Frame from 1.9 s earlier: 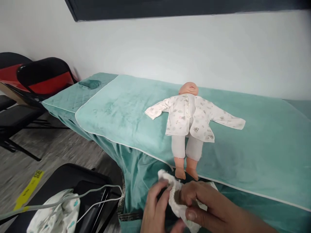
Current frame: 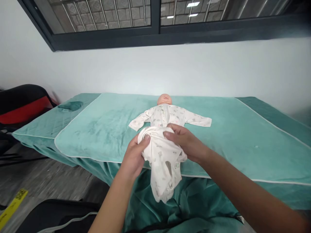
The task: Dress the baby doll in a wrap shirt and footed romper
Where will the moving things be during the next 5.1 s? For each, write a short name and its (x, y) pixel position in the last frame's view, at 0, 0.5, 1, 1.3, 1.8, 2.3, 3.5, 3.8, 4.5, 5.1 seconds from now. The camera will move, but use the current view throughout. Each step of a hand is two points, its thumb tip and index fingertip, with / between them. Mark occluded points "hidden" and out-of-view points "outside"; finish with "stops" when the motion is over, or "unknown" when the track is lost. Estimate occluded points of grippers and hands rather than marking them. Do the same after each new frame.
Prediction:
white patterned baby pants: (163, 161) (168, 158) (165, 156) (165, 158) (169, 168) (164, 186) (166, 155) (164, 143) (171, 149) (175, 157)
baby doll: (166, 116) (166, 116) (166, 116) (166, 116) (166, 116) (166, 116) (166, 116) (164, 108) (167, 110) (167, 110)
left hand: (153, 136)/(155, 133) (154, 161)/(157, 151) (165, 155)/(167, 149) (156, 136)/(156, 127) (165, 151)/(168, 145) (161, 168)/(161, 161) (164, 132)/(162, 124) (163, 122)/(163, 117) (174, 130)/(173, 127) (185, 146)/(186, 140)
right hand: (164, 135)/(166, 139) (183, 127)/(177, 131) (170, 125)/(161, 124) (168, 121)/(160, 121) (170, 134)/(162, 136) (175, 185)/(169, 182) (178, 122)/(178, 116) (176, 115)/(178, 111) (179, 133)/(174, 133) (188, 155)/(181, 142)

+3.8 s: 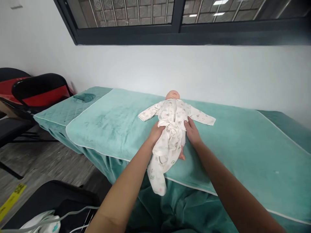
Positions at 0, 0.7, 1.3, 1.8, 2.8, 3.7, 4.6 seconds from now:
white patterned baby pants: (168, 149) (174, 158) (178, 168) (202, 181) (186, 179) (181, 156) (184, 151)
left hand: (170, 126)/(170, 122) (181, 138)/(180, 134) (191, 159)/(192, 151) (197, 174)/(192, 165) (189, 171)/(188, 162) (194, 142)/(191, 142) (193, 141)/(191, 137)
right hand: (185, 121)/(187, 116) (186, 143)/(180, 141) (193, 168)/(186, 152) (219, 154)/(192, 153) (198, 175)/(182, 164) (195, 143)/(190, 139) (194, 131)/(193, 130)

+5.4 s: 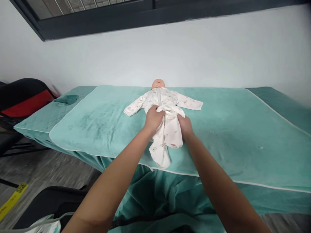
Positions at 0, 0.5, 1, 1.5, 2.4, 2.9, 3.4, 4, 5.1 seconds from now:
white patterned baby pants: (168, 133) (167, 131) (168, 129) (164, 131) (164, 136) (165, 135) (167, 136) (165, 149) (159, 140)
baby doll: (160, 101) (160, 101) (161, 99) (155, 105) stops
left hand: (163, 113)/(162, 113) (160, 114)/(160, 113) (164, 111)/(163, 110) (158, 116)/(159, 116) (154, 116)/(156, 117) (157, 117)/(158, 114) (156, 124)/(157, 123) (151, 156)/(151, 152) (144, 123)/(147, 120)
right hand: (178, 116)/(175, 117) (176, 111)/(175, 113) (178, 113)/(178, 110) (175, 118)/(174, 111) (158, 126)/(157, 122) (159, 121)/(156, 118) (158, 124)/(159, 122) (162, 138)/(161, 136) (156, 135)/(154, 130)

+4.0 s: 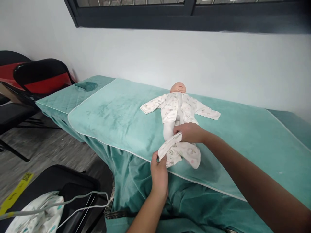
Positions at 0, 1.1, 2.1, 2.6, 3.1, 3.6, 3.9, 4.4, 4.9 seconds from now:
white patterned baby pants: (179, 151) (174, 141) (177, 135) (178, 137) (178, 137) (178, 137) (177, 137) (178, 139) (182, 136)
left hand: (167, 155)/(166, 151) (162, 122)/(165, 120) (162, 114)/(163, 119) (170, 115)/(169, 114) (138, 113)/(137, 112) (156, 122)/(157, 120) (166, 120)/(168, 118) (169, 130)/(173, 126) (175, 122)/(175, 125)
right hand: (178, 139)/(177, 137) (176, 136)/(172, 131) (185, 118)/(183, 119) (187, 113)/(188, 114) unknown

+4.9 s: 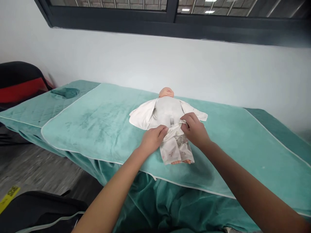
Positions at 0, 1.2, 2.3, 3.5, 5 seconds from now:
white patterned baby pants: (176, 144) (173, 142) (168, 132) (169, 140) (170, 136)
baby doll: (169, 115) (169, 114) (166, 103) stops
left hand: (167, 130)/(167, 133) (157, 121)/(156, 120) (158, 105)/(156, 107) unknown
right hand: (184, 125)/(180, 122) (187, 130)/(188, 132) (175, 102)/(176, 106) (180, 110)/(181, 114) (178, 112)/(181, 109)

